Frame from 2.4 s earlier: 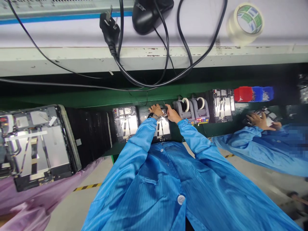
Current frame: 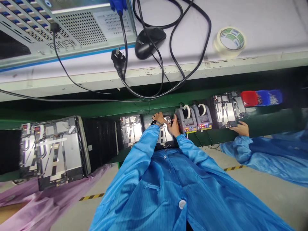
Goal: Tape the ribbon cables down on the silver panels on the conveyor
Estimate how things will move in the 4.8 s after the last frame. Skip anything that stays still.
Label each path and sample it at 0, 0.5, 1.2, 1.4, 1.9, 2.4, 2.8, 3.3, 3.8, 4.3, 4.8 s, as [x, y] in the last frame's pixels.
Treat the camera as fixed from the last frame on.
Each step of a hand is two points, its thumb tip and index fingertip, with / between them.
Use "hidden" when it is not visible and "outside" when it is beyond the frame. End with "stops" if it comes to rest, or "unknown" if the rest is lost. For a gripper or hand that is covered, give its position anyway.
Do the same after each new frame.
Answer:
left hand: [167, 122]/[162, 115] [167, 123]/[162, 115] [154, 129]/[152, 125] [154, 126]/[153, 125] [154, 124]/[153, 125] [154, 124]/[153, 125] [155, 124]/[153, 125] [154, 125]/[153, 123] [154, 126]/[154, 122] stops
right hand: [169, 123]/[175, 114] [170, 122]/[174, 114] [158, 125]/[156, 118] [158, 124]/[155, 117] [158, 123]/[153, 116] [158, 124]/[153, 118] [158, 127]/[158, 123] [157, 129]/[156, 125] stops

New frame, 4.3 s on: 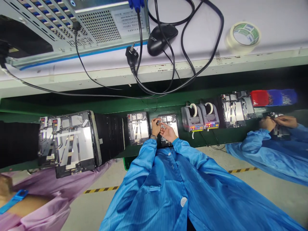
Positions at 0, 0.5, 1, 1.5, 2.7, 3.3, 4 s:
silver panel with ribbon cables: [168, 130] [169, 130] [169, 131] [169, 131] [138, 127] stops
left hand: [160, 123]/[162, 120] [160, 122]/[162, 120] [161, 122]/[162, 120] [161, 122]/[161, 120] [134, 132]/[128, 128] [132, 131]/[128, 129] [164, 130]/[164, 128]
right hand: [164, 125]/[162, 123] [165, 127]/[162, 123] [166, 127]/[162, 121] [166, 126]/[162, 124] [147, 137]/[149, 127] [144, 139]/[146, 129] [208, 131]/[207, 131]

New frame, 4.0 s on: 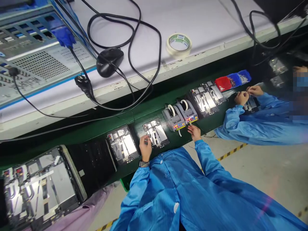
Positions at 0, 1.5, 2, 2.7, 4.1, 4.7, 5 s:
thin metal tweezers: [190, 125] [191, 127] [172, 134] [161, 117] [159, 117] [153, 119] [152, 119]
left hand: [149, 138]/[149, 137] [146, 141]/[147, 140] [150, 139]/[150, 136] [157, 125]/[158, 124] [153, 129]/[154, 128] stops
right hand: [191, 125]/[191, 125] [192, 128]/[197, 129] [171, 140]/[172, 134] [161, 126]/[161, 117] [158, 126]/[159, 117] [158, 127]/[153, 119] [158, 127]/[151, 120]

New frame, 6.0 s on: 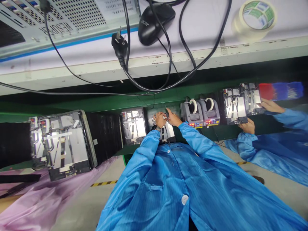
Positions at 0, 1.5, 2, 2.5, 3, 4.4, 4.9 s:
thin metal tweezers: [167, 108] [174, 111] hidden hidden hidden hidden hidden
left hand: [166, 119]/[166, 117] [167, 118]/[166, 118] [157, 123]/[155, 118] [156, 126]/[153, 121] [155, 124]/[154, 122] stops
right hand: [170, 120]/[167, 109] [169, 120]/[175, 110] [169, 121]/[170, 114] [157, 121]/[153, 115] [158, 122]/[153, 119] [160, 122]/[155, 116] [163, 126]/[161, 123]

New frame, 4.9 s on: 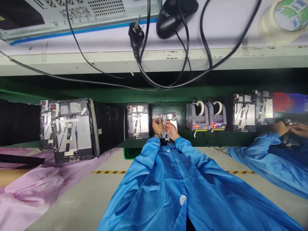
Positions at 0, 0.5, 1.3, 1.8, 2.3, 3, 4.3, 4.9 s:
short strip of pale tape: [195, 134] [195, 134] [195, 134] [195, 134] [195, 134] [195, 134] [198, 136] [166, 124]
right hand: [166, 125]/[165, 121] [165, 125]/[163, 122] [166, 124]/[163, 121] [166, 124]/[162, 122] [166, 126]/[164, 123] [168, 125]/[163, 120] [198, 134]/[197, 135] [168, 126]/[168, 127]

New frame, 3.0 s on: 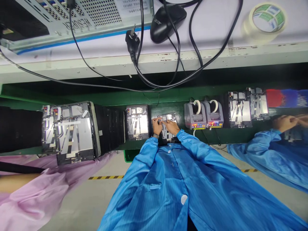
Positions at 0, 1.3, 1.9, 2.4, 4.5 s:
short strip of pale tape: [194, 132] [197, 134] [165, 124] [163, 122] hidden
left hand: [160, 121]/[162, 119] [160, 123]/[158, 121] [159, 125]/[160, 126] stops
right hand: [167, 125]/[162, 120] [196, 133]/[195, 133] [167, 126]/[167, 127] [166, 125]/[165, 125] [170, 124]/[170, 125]

